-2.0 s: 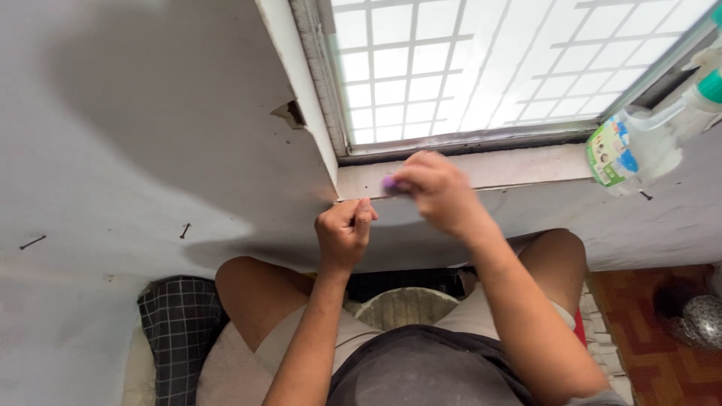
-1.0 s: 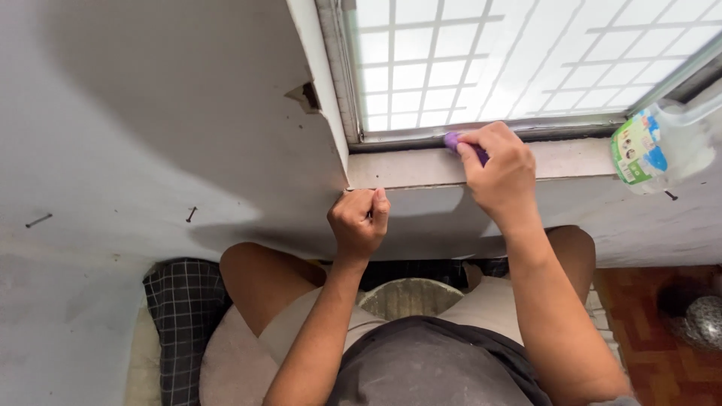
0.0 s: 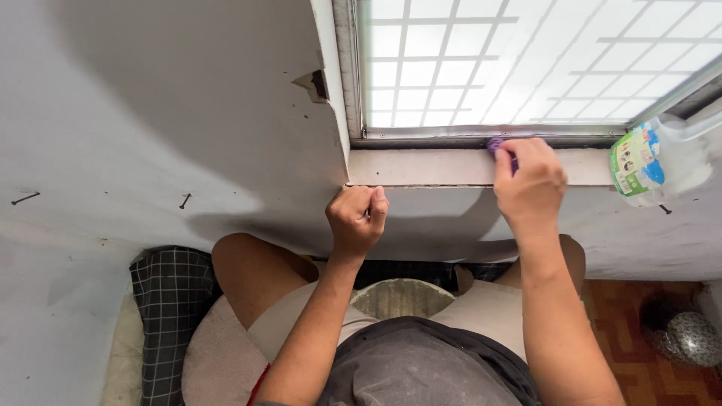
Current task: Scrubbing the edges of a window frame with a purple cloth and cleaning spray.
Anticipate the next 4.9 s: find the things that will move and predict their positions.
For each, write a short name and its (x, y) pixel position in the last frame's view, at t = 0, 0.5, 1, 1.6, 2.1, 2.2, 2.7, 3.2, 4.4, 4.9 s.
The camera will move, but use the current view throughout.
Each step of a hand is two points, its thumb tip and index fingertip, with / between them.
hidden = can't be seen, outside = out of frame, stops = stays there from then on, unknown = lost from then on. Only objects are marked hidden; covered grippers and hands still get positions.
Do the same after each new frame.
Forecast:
purple cloth: (501, 151) (385, 156) (472, 152) (441, 152) (542, 152) (511, 151) (492, 144) (498, 162) stops
clear spray bottle with green nozzle: (663, 158) (663, 158) (663, 158) (663, 158) (663, 158) (663, 158) (663, 158) (663, 158) (597, 196) (547, 202)
left hand: (379, 190)/(378, 215) (378, 189)/(376, 216) (380, 191)/(377, 215) (397, 190)/(383, 214) (438, 172)/(443, 168) (435, 171)/(441, 167) (435, 173)/(440, 168) (432, 169)/(438, 166) (449, 170)/(454, 162) (405, 178)/(417, 167)
right hand: (500, 152)/(501, 151) (391, 160)/(391, 159) (469, 151)/(470, 151) (443, 154)/(442, 152) (538, 154)/(539, 154) (510, 154)/(509, 156) (495, 146)/(494, 146) outside (599, 170)/(584, 148) (499, 189)/(511, 194)

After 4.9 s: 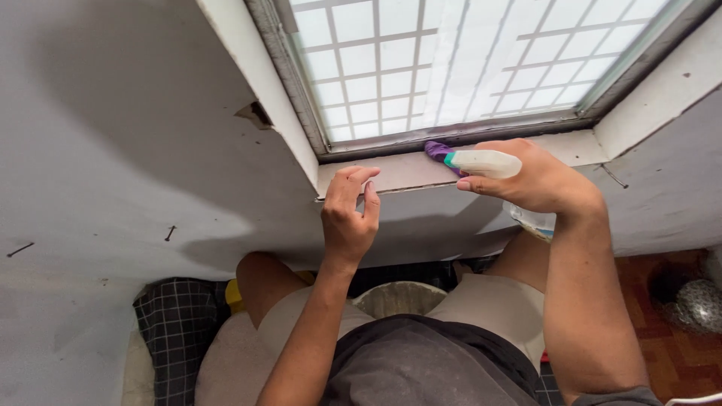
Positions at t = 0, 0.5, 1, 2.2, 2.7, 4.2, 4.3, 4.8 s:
clear spray bottle with green nozzle: (513, 189) (482, 174) (468, 171) (466, 180) (467, 181) (456, 189) (456, 187) (465, 187)
left hand: (367, 184)/(377, 173) (342, 194)/(353, 187) (322, 212)/(322, 184) (321, 210)/(326, 190) (325, 208)/(331, 187) (327, 200)/(340, 181) (328, 200)/(341, 181) (336, 196)/(352, 177)
right hand: (456, 184)/(469, 187) (422, 185)/(436, 185) (406, 183)/(416, 182) (401, 184)/(405, 175) (404, 182)/(410, 173) (394, 191)/(401, 182) (396, 190)/(405, 182) (402, 183)/(418, 173)

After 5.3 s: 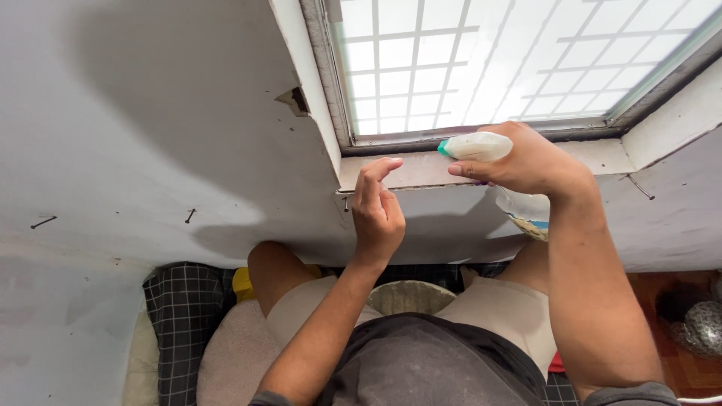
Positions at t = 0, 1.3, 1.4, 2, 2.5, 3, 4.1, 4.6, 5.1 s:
clear spray bottle with green nozzle: (510, 186) (557, 191) (539, 186) (477, 205) (507, 217) (522, 221) (511, 218) (505, 220) (512, 219)
left hand: (377, 183)/(399, 163) (565, 207)/(551, 159) (549, 197)/(543, 168) (508, 188)/(519, 157) (577, 187)/(541, 189) (588, 192)/(560, 194) (537, 203)/(532, 190) (544, 196)/(530, 183) (554, 196)/(539, 189)
right hand: (446, 173)/(469, 174) (550, 147)/(569, 124) (590, 171)/(578, 114) (663, 122)/(634, 126) (719, 127)/(666, 133) outside/(681, 135) (710, 135)/(656, 138) stops

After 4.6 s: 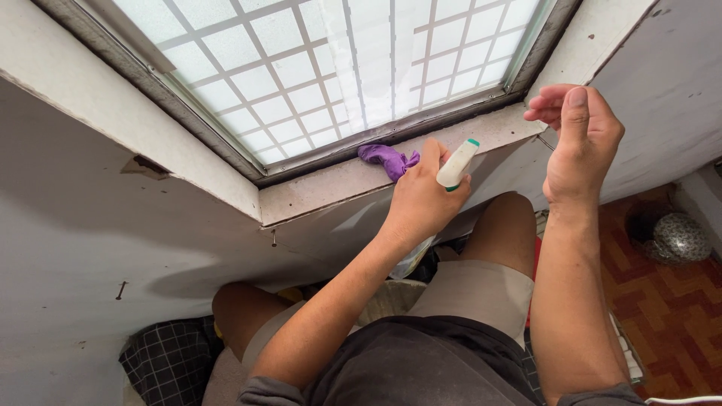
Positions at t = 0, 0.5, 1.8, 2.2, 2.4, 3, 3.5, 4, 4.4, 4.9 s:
clear spray bottle with green nozzle: (432, 212) (436, 210) (383, 231) (376, 229) (388, 225) (303, 262) (356, 235) (500, 129) (567, 74) (557, 85)
left hand: (461, 180)/(445, 170) (469, 178)/(454, 174) (421, 189)/(401, 181) (411, 187)/(389, 181) (426, 180)/(402, 174) (328, 214)/(304, 208) (389, 181)/(359, 182) (562, 64)/(507, 71) (636, 18)/(560, 15) (550, 103)/(528, 33)
right hand: (579, 88)/(541, 98) (581, 89)/(544, 96) (539, 93)/(508, 101) (507, 101)/(482, 108) (500, 104)/(478, 112) (395, 159)/(397, 149) (468, 126)/(463, 128) (551, 117)/(542, 123) (540, 126)/(564, 104) (526, 127)/(577, 93)

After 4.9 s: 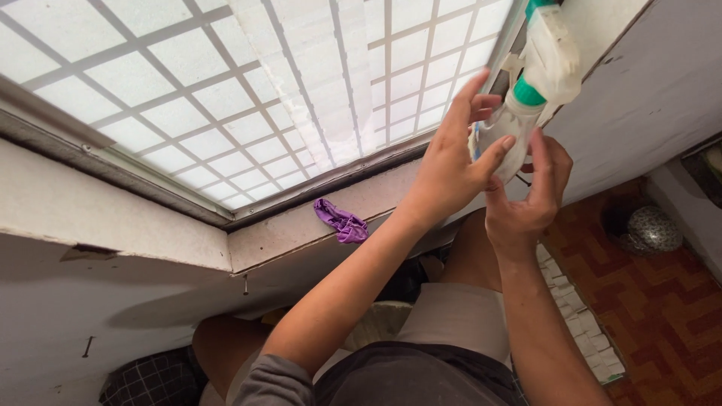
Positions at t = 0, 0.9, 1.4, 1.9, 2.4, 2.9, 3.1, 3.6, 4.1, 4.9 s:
purple cloth: (341, 221) (341, 221) (329, 213) (373, 181) (411, 160) (332, 192) (331, 198) (436, 147) (366, 175) (318, 199)
clear spray bottle with green nozzle: (519, 118) (501, 135) stops
left hand: (511, 142)/(485, 73) (437, 142)/(427, 100) (280, 212)/(283, 196) (269, 216)/(277, 200) (264, 222)/(267, 207) (264, 228)/(273, 216) (287, 221)/(296, 209) (319, 213)/(330, 203) (265, 238)/(278, 229) (234, 252)/(242, 233)
right hand: (490, 165)/(537, 132) (501, 177)/(538, 158) (330, 224)/(325, 201) (379, 185)/(370, 174) (418, 164)/(417, 151) (344, 199)/(342, 192) (338, 205)/(334, 194) (450, 155)/(443, 145) (381, 184)/(377, 178) (326, 201)/(324, 196)

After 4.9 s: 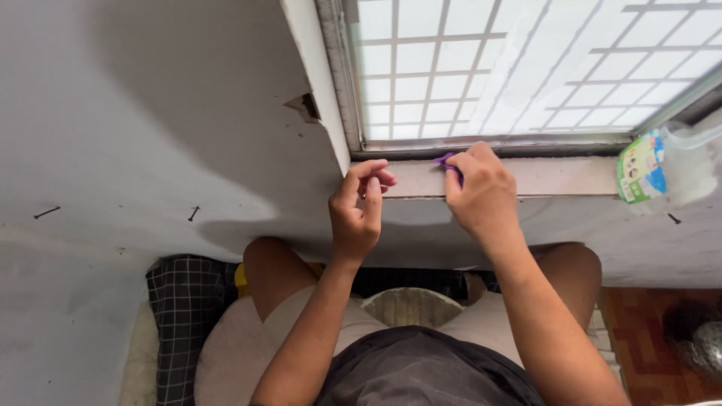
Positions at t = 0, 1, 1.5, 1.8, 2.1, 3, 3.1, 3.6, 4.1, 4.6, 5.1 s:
purple cloth: (449, 165) (357, 170) (367, 188) (406, 161) (360, 172) (359, 177) (357, 179) (402, 186) (355, 181) (367, 178) (373, 179)
left hand: (372, 179)/(386, 164) (331, 187)/(360, 213) (336, 188)/(362, 214) stops
right hand: (450, 170)/(448, 166) (369, 172)/(365, 171) (382, 184)/(375, 188) (410, 168)/(406, 166) (373, 172)/(367, 172) (372, 173)/(364, 177) (366, 175)/(359, 179) (417, 175)/(405, 184) (369, 180)/(362, 185) (376, 187)/(376, 185) (372, 191)/(383, 188)

